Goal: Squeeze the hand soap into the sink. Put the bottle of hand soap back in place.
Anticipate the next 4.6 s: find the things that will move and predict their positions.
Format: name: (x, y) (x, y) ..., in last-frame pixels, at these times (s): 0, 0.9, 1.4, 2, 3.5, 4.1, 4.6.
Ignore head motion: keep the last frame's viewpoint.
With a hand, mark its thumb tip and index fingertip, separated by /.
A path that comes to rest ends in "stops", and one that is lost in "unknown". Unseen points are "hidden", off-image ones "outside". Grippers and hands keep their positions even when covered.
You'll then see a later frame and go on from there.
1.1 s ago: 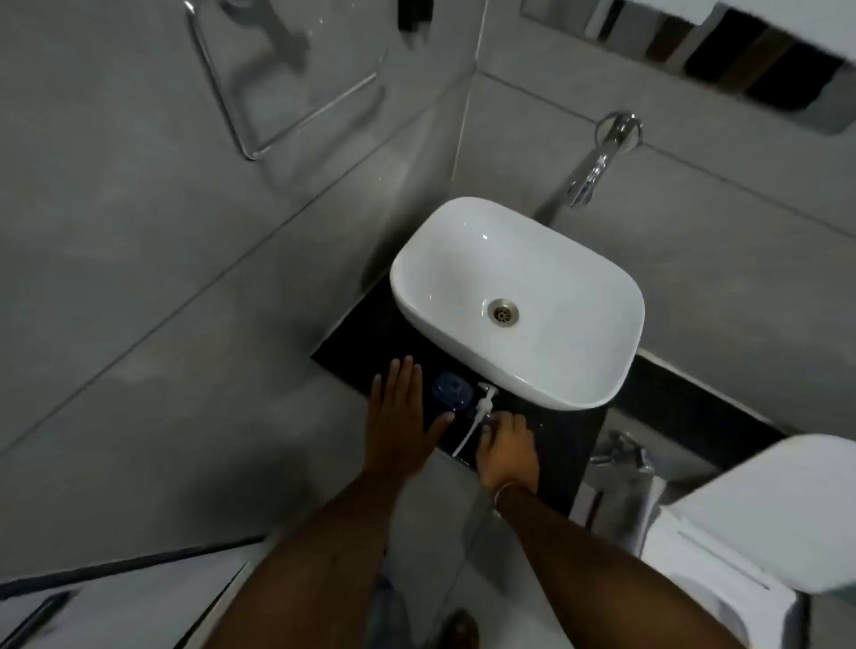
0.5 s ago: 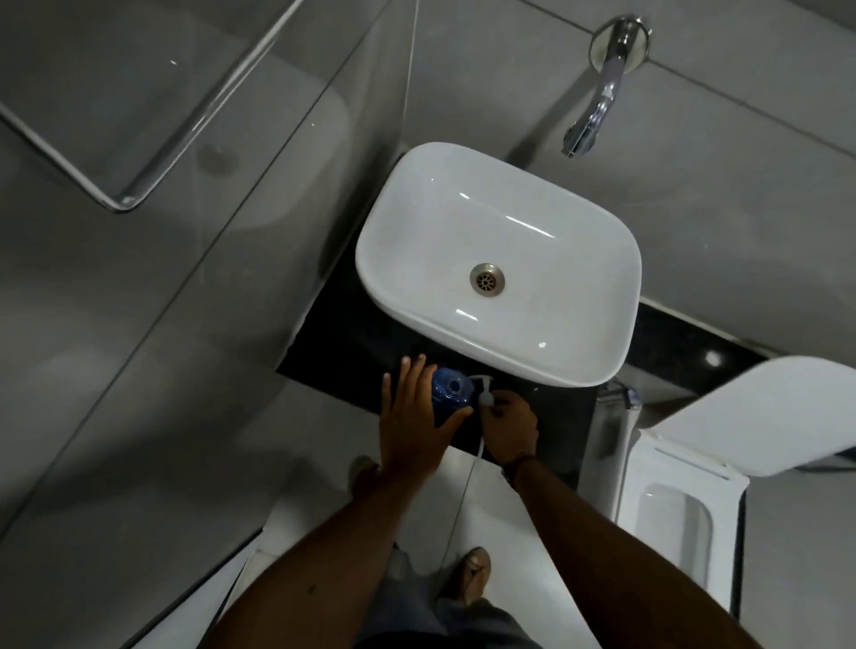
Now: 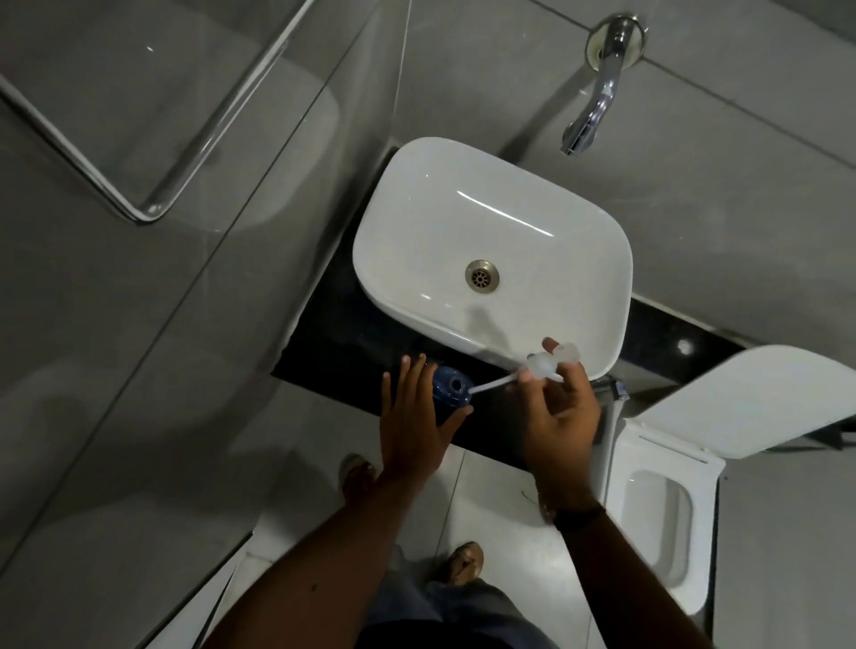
white soap pump with tube: (542, 364) (463, 379) stops
right hand: (529, 375)/(538, 353) (458, 389)/(458, 365) (454, 393)/(454, 374) (436, 423)/(464, 385) (443, 394)/(480, 383) (455, 397)/(465, 377) (492, 379)/(480, 382)

